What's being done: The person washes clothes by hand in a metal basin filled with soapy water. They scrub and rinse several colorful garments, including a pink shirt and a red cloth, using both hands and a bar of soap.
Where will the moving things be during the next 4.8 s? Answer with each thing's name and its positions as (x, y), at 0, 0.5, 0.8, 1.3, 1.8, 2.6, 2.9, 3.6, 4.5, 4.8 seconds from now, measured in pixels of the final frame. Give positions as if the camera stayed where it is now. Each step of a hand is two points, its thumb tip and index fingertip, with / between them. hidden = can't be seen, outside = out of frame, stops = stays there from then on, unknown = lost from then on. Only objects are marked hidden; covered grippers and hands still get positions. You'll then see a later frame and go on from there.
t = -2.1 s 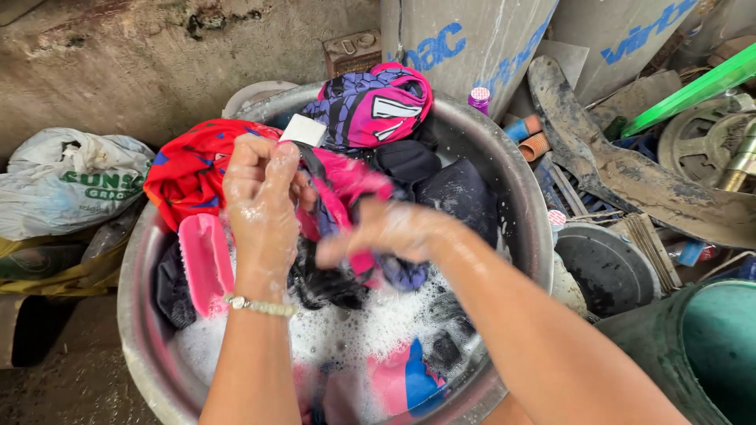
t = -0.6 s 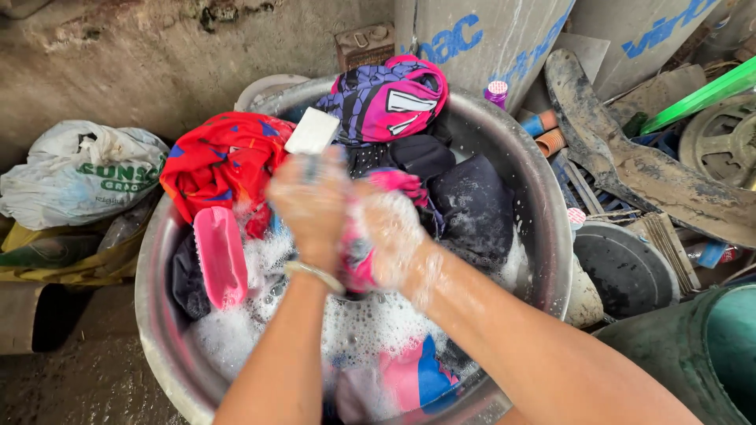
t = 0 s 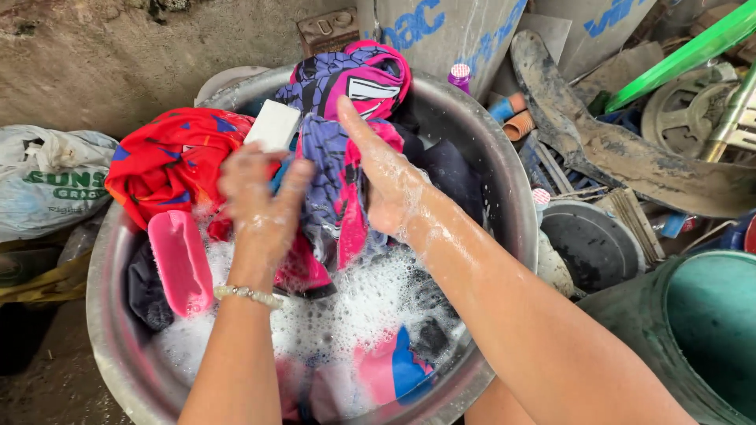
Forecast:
pink, purple and black patterned garment: (333, 201) (348, 202) (334, 227) (319, 214) (328, 235) (327, 241) (301, 203) (345, 235) (322, 249) (320, 230)
left hand: (310, 180)/(279, 172) (315, 195)/(281, 172) (384, 162)/(367, 166) (352, 155)/(319, 201) (307, 155)/(287, 131) (418, 202)/(400, 180) (339, 148)/(325, 180) (313, 163)/(320, 160) (324, 139)/(309, 162) (375, 152)/(356, 179)
right hand: (338, 104)/(298, 136) (342, 138)/(336, 138) (345, 125)/(338, 148) (329, 166)/(321, 181) (292, 213)/(308, 156) (350, 141)/(346, 165) (323, 165)/(312, 181) (339, 181)/(349, 196) (336, 182)/(325, 199) (339, 164)/(322, 180)

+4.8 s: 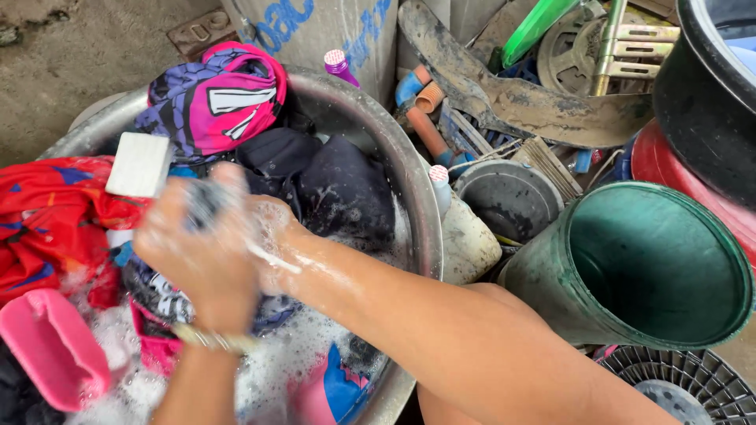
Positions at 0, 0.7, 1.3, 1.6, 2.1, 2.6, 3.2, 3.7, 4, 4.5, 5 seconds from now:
pink, purple and black patterned garment: (195, 277) (175, 290) (228, 269) (242, 325) (233, 311) (253, 246) (211, 291) (237, 179) (197, 185) (255, 216) (243, 240)
left hand: (230, 180)/(219, 213) (50, 241)/(70, 233) (289, 177)/(238, 153) (186, 175)/(187, 213) (184, 212)/(176, 227) (289, 187)/(261, 182) (136, 199)/(111, 202) (242, 240)/(235, 230) (57, 223)/(47, 220) (242, 221)/(217, 200) (236, 223)/(210, 226)
right hand: (205, 198)/(194, 219) (210, 299)/(233, 264) (238, 130)/(216, 162) (202, 200)/(205, 223) (216, 324)/(221, 286) (219, 152)/(225, 188) (162, 303)/(159, 272) (261, 60)/(193, 74) (248, 89)/(214, 111) (240, 158)/(227, 170) (208, 199)/(193, 218)

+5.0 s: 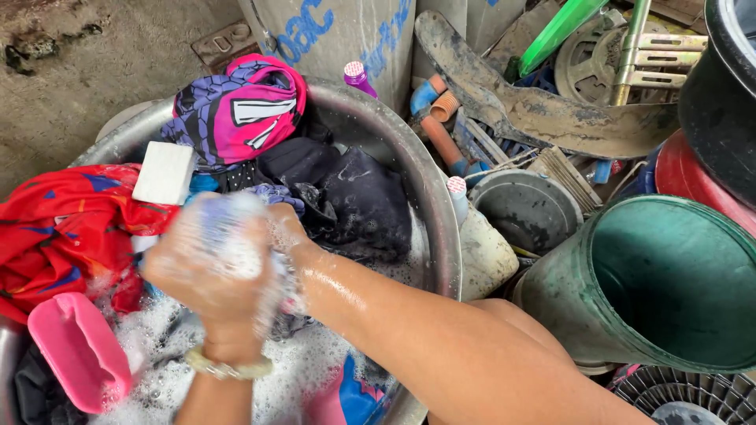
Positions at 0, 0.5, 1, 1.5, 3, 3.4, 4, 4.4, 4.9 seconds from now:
pink, purple and black patterned garment: (248, 242) (237, 213) (230, 270) (230, 233) (263, 278) (261, 281) (269, 272) (253, 230) (242, 292)
left hand: (241, 224)/(214, 228) (229, 202)/(205, 209) (179, 188)/(185, 212) (122, 204)/(139, 257) (203, 245)/(171, 219) (281, 339)/(269, 281) (277, 291)/(264, 270) (227, 208)/(224, 205) (200, 174)/(206, 194)
right hand: (212, 200)/(197, 218) (205, 108)/(177, 125) (217, 225)/(205, 242) (217, 91)/(185, 143) (259, 136)/(227, 154) (239, 259)/(230, 274) (240, 313)/(242, 318) (245, 143)/(220, 150) (246, 223)/(232, 236)

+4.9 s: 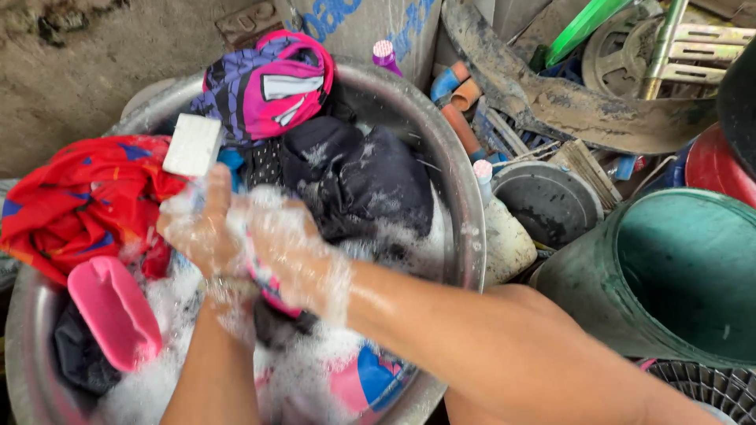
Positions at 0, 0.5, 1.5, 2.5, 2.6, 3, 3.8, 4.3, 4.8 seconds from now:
pink, purple and black patterned garment: (262, 277) (268, 251) (295, 238) (211, 248) (190, 254) (288, 250) (277, 263) (194, 276) (296, 238)
left hand: (225, 157)/(230, 177) (232, 193)/(198, 204) (306, 148)/(283, 168) (68, 177)/(79, 190) outside/(16, 204) (312, 183)/(284, 179) (237, 186)/(211, 186) (105, 192)/(104, 173) (318, 161)/(288, 142)
right hand: (267, 209)/(253, 221) (245, 148)/(237, 179) (280, 134)/(283, 158) (287, 273)/(305, 258) (308, 269)/(327, 249) (293, 108)/(292, 128) (258, 140)/(265, 170) (295, 275)/(318, 252) (308, 96)/(288, 104)

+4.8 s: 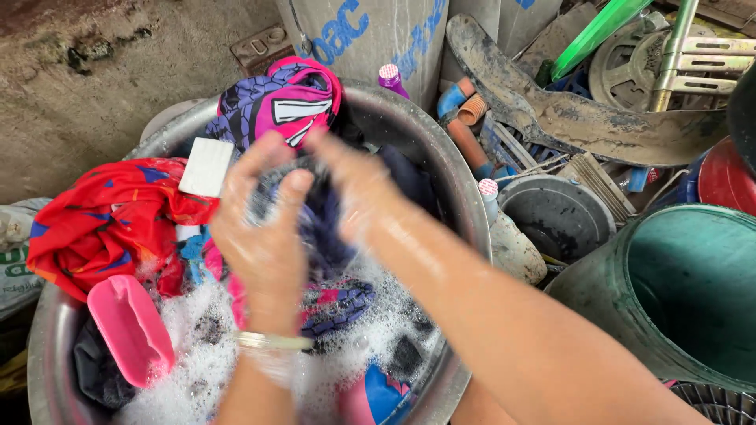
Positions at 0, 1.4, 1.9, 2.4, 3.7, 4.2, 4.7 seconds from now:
pink, purple and black patterned garment: (310, 248) (324, 227) (291, 235) (300, 243) (262, 276) (277, 276) (279, 281)
left hand: (329, 176)/(302, 159) (344, 195)/(318, 168) (297, 199)/(283, 202) (287, 204)/(246, 216) (214, 178)/(225, 184) (249, 178)/(256, 207) (180, 198)/(182, 213)
right hand: (320, 116)/(301, 124) (326, 159)/(303, 162) (277, 189)/(266, 208) (272, 165)/(280, 156) (257, 202)/(257, 224) (272, 214)/(267, 228) (237, 290)/(253, 270)

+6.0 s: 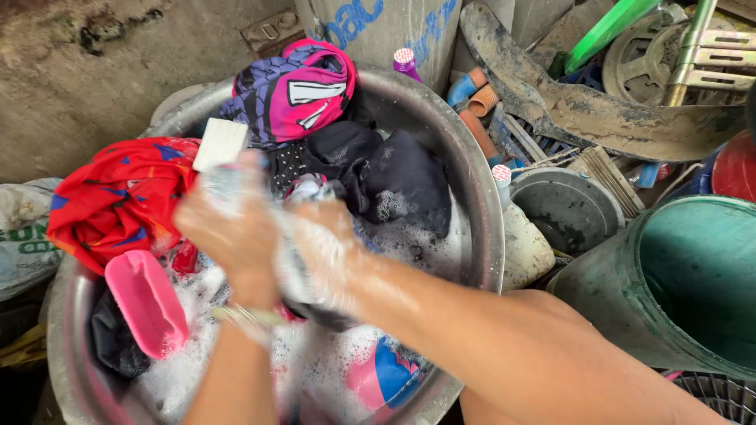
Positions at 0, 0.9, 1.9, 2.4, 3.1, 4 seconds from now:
pink, purple and black patterned garment: (289, 254) (308, 256) (304, 234) (291, 261) (288, 260) (292, 249)
left hand: (255, 159)/(251, 184) (250, 254)/(229, 249) (287, 230)/(255, 178) (255, 171)/(250, 182) (233, 211)/(247, 223) (224, 189)/(216, 161)
right hand: (278, 188)/(266, 205) (271, 273)/(277, 258) (278, 156)/(284, 155) (286, 208)/(289, 224) (296, 193)/(302, 184) (212, 291)/(240, 277)

